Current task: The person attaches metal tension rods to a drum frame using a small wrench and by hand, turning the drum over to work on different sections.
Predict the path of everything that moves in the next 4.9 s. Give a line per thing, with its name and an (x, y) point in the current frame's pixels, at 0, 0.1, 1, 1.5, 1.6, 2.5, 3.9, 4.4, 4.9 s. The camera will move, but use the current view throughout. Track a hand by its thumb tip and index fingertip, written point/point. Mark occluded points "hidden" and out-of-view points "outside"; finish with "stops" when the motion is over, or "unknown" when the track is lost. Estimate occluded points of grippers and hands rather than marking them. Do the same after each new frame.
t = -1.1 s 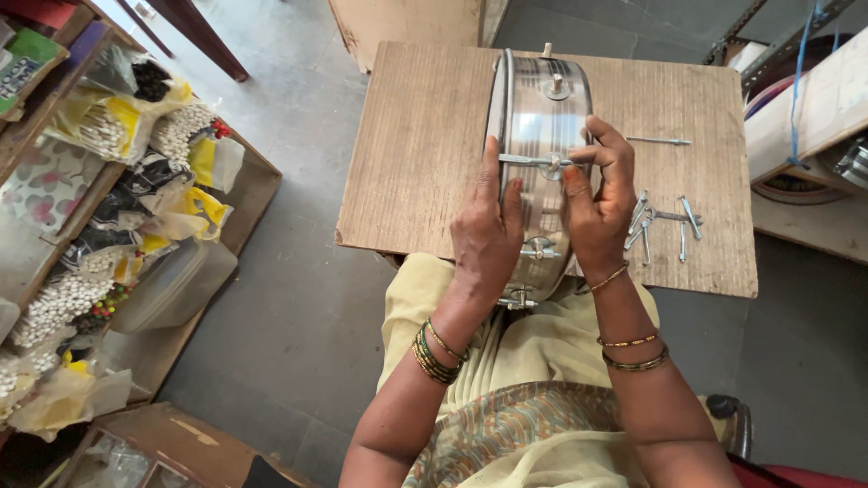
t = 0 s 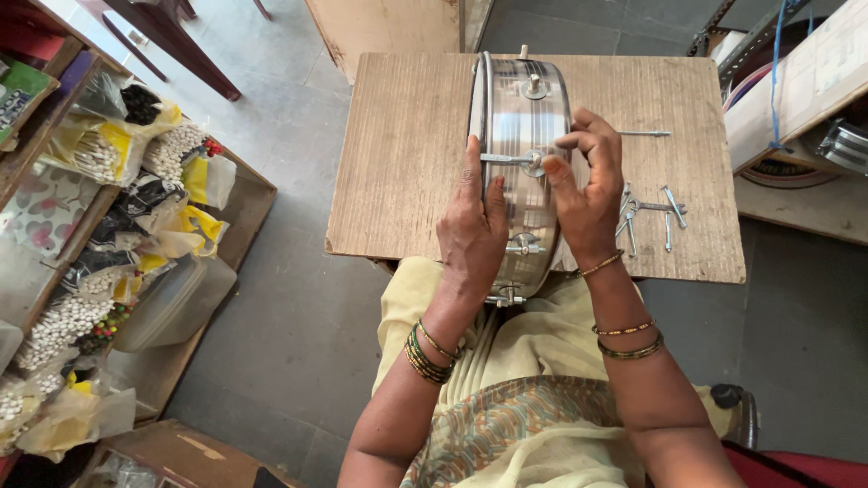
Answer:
right hand: (546, 158)/(561, 146) (540, 163)/(554, 156) (553, 145)/(587, 102) (549, 128)/(597, 82) (566, 122)/(606, 79) (548, 143)/(587, 88) (534, 163)/(542, 157) (548, 158)/(551, 153) (554, 163)/(555, 156)

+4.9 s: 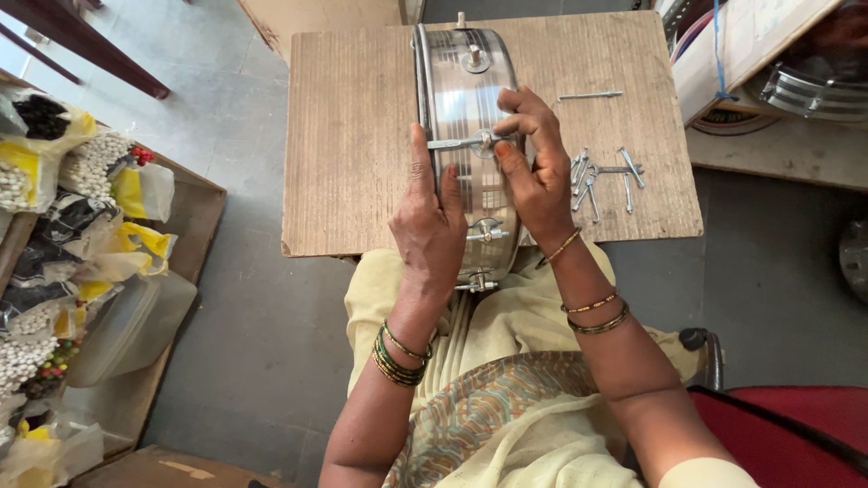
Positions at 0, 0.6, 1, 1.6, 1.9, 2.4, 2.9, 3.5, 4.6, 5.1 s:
shiny steel drum: (472, 156) (473, 154) (468, 159) (467, 158) (463, 170) (457, 180) (454, 185) (444, 198) (440, 190) (443, 161)
metal tension rod: (472, 141) (473, 140) (468, 141) (465, 152) (461, 216) (458, 239) (459, 242) (440, 280) (434, 319) (458, 296)
left hand: (451, 170)/(412, 128) (454, 167)/(416, 126) (446, 168)/(410, 125) (441, 178)/(409, 135) (420, 179)/(394, 146) (417, 193)/(386, 146) (420, 194)/(386, 147) (393, 233)/(366, 191) (386, 256)/(365, 229) (389, 187)/(362, 164)
right hand: (496, 143)/(497, 135) (496, 140)/(499, 131) (493, 140)/(495, 130) (491, 147)/(489, 139) (480, 212)/(483, 202) (471, 239)/(472, 227) (469, 246)/(473, 236) (528, 246)/(528, 224) (494, 243)/(468, 237) (496, 255)/(489, 246)

